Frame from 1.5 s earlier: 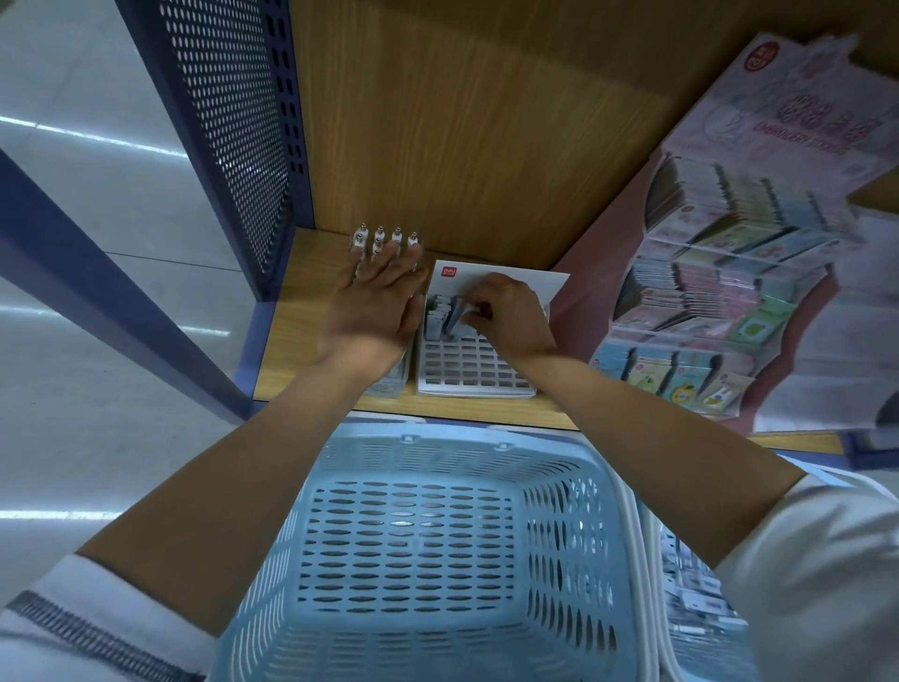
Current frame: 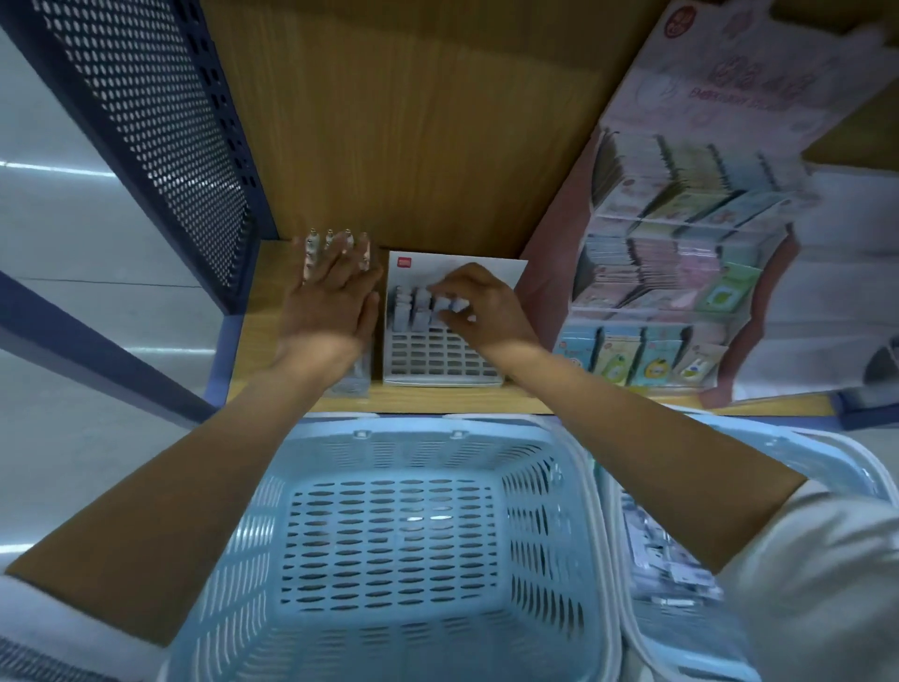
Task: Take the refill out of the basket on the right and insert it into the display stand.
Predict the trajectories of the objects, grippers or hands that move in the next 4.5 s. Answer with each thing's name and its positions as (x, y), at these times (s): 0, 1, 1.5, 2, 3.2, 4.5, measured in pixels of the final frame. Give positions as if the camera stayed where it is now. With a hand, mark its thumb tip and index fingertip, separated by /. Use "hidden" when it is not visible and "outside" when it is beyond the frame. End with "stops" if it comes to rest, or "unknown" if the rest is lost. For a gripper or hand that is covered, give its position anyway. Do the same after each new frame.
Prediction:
bunch of white refill cases: hidden hidden hidden hidden (587, 492) (729, 382)
left hand: (376, 291)/(373, 270) (702, 457)/(710, 403) (704, 450)/(718, 398) (700, 449)/(710, 401) (685, 442)/(708, 407) (741, 418)/(722, 396)
right hand: (443, 314)/(431, 290) (633, 502)/(637, 476) (651, 491)/(682, 467) (594, 497)/(650, 475) (572, 503)/(596, 480) (709, 352)/(718, 359)

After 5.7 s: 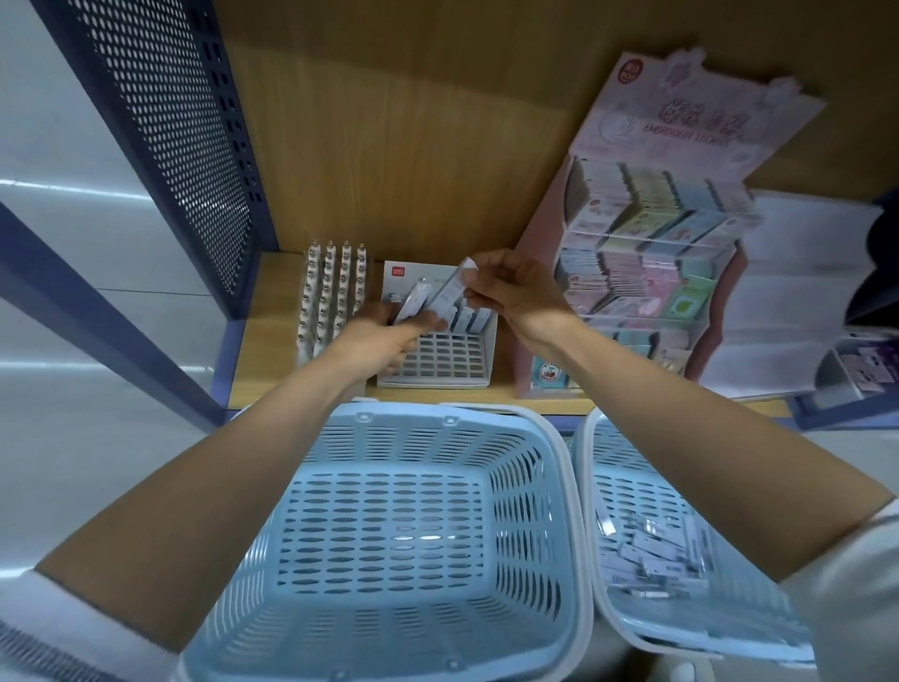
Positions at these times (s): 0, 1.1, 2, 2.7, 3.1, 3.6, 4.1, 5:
bunch of white refill cases: (416, 301) (382, 288) (377, 286) (389, 287) (417, 290) (412, 286) (406, 283) (415, 292)
white refill case: (451, 290) (435, 316) (428, 318) hidden hidden hidden hidden hidden
white refill case: hidden hidden hidden (426, 290) (449, 297) (463, 320) (447, 318) (447, 320)
left hand: (440, 310)/(430, 323) (403, 304)/(398, 299) (399, 303)/(395, 298) (413, 296)/(413, 298) (437, 292)/(437, 305) (415, 292)/(427, 301) (405, 294)/(415, 296) (412, 301)/(417, 299)
right hand: (464, 276)/(467, 271) (444, 310)/(446, 308) (435, 318)/(436, 316) (443, 282)/(438, 278) (468, 299)/(461, 278) (474, 313)/(477, 309) (459, 310)/(457, 308) (453, 318)/(453, 301)

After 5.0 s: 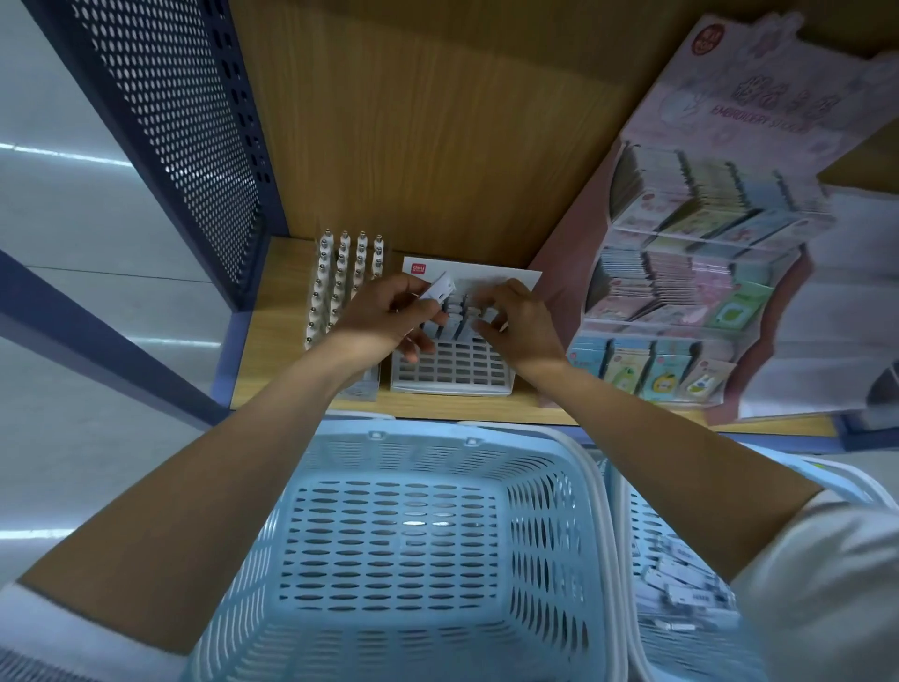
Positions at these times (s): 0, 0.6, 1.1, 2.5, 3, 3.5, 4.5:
bunch of white refill cases: (437, 293) (527, 292) (500, 325) (499, 325) hidden hidden hidden
bunch of white refill cases: hidden hidden hidden hidden (611, 540) (579, 532) (573, 547)
left hand: (433, 303)/(438, 301) (467, 314)/(477, 270) (458, 356)/(471, 299) (469, 344)/(473, 299) (691, 474)/(712, 424) (682, 466)/(709, 423) (683, 465)/(709, 424)
right hand: (476, 320)/(476, 300) (543, 286)/(543, 272) (512, 314)/(508, 311) (515, 320)/(511, 300) (654, 504)/(655, 508) (565, 535)/(597, 524) (564, 533)/(570, 523)

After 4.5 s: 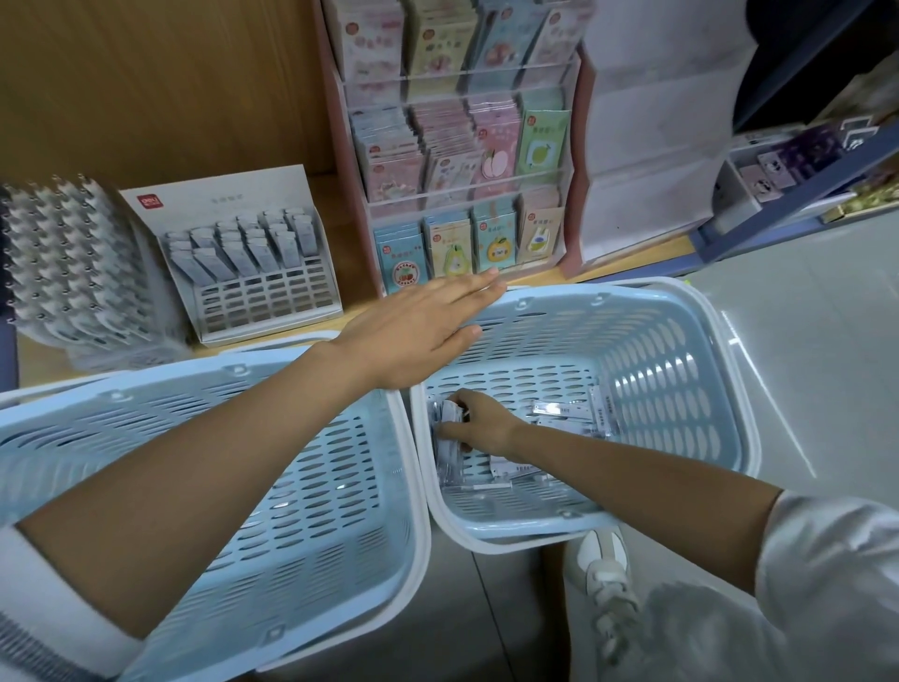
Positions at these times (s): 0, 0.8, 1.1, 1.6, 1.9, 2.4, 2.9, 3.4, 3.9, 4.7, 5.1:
bunch of white refill cases: (449, 436) (546, 294) (465, 241) (244, 269) (186, 245) (130, 228) (142, 214) (183, 231) (183, 233) (160, 215) (161, 211)
white refill case: hidden hidden hidden hidden hidden (199, 249) (279, 217) (302, 240) stops
left hand: (478, 324)/(502, 274) (517, 246)/(527, 251) (474, 222)/(500, 248) (257, 266)/(283, 281) (193, 255)/(197, 246) (185, 244)/(188, 246) (180, 236)/(184, 250) (199, 256)/(195, 257) (210, 257)/(198, 260) (186, 243)/(176, 248) (181, 238)/(178, 243)
right hand: (432, 426)/(444, 415) (537, 277)/(525, 278) (457, 220)/(450, 221) (240, 237)/(240, 221) (207, 217)/(201, 201) (214, 216)/(201, 201) (307, 208)/(285, 202) (316, 228)/(309, 219) (305, 224)/(293, 222) (312, 219)/(300, 215) (314, 231)/(317, 224)

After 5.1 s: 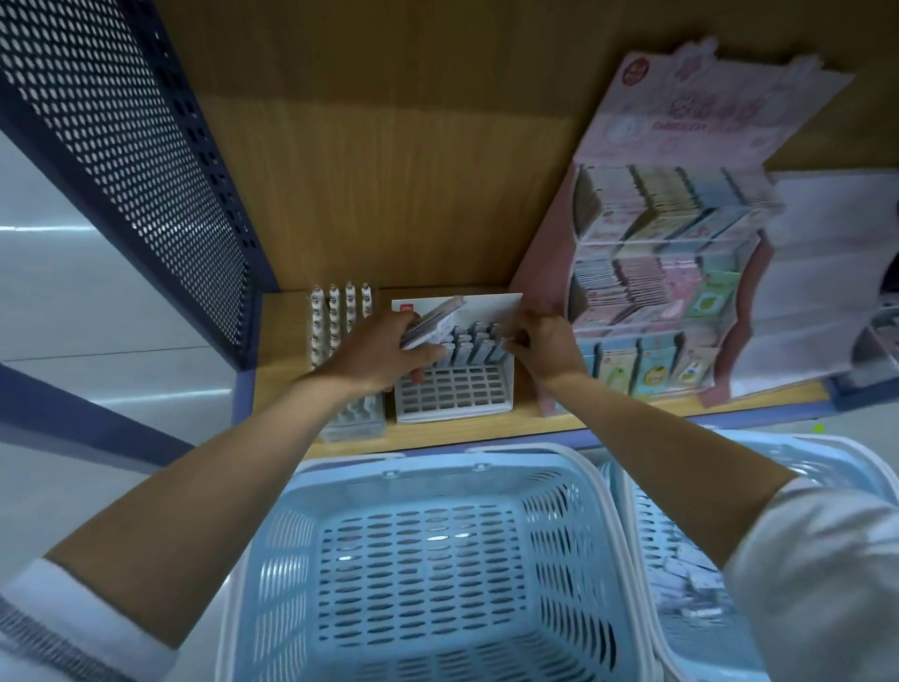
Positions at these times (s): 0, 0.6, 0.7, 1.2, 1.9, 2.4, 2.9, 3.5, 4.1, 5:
bunch of white refill cases: (431, 323) (439, 331) (444, 331) (455, 333) (439, 327) (427, 331) (425, 329) (424, 328) (427, 330) (432, 331)
white refill case: hidden hidden hidden hidden (500, 289) (511, 359) (505, 351) (502, 356) stops
left hand: (445, 347)/(430, 347) (446, 352)/(435, 353) (451, 353)/(437, 359) (463, 356)/(447, 359) (452, 344)/(443, 354) (443, 345)/(431, 335) (440, 344)/(433, 343) (442, 342)/(435, 344) stops
right hand: (511, 342)/(513, 336) (489, 293)/(486, 310) (471, 305)/(473, 316) (480, 329)/(467, 308) (534, 267)/(533, 268) (515, 352)/(517, 350) (516, 343)/(513, 337) (513, 348)/(508, 339) (503, 354)/(509, 336) (498, 319)/(502, 316)

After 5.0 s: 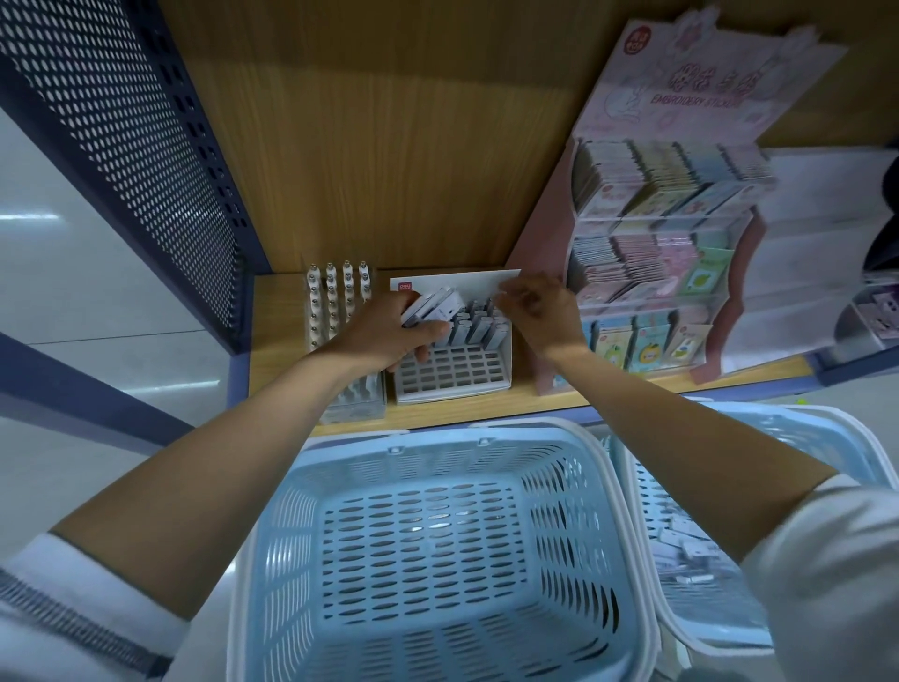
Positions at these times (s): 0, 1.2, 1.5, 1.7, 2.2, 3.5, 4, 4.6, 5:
bunch of white refill cases: (433, 308) (417, 305) (418, 304) (420, 305) (422, 305) (423, 305) (418, 306) (399, 291) (399, 305)
white refill case: (497, 335) (487, 333) (484, 331) (484, 332) (484, 330) (479, 332) hidden hidden hidden
white refill case: hidden hidden hidden hidden hidden hidden (446, 307) (474, 316) (468, 333)
left hand: (448, 320)/(442, 324) (430, 312)/(419, 334) (431, 311)/(419, 338) (434, 314)/(421, 334) (436, 318)/(424, 331) (438, 317)/(427, 329) (444, 322)/(434, 330) (413, 293)/(410, 303) (413, 314)/(404, 329)
right hand: (497, 296)/(500, 295) (498, 326)/(493, 319) (492, 324)/(487, 318) (494, 325)/(489, 319) (492, 323)/(487, 319) (488, 333)/(487, 325) (471, 295)/(471, 297) (492, 303)/(488, 297) (473, 324)/(471, 320)

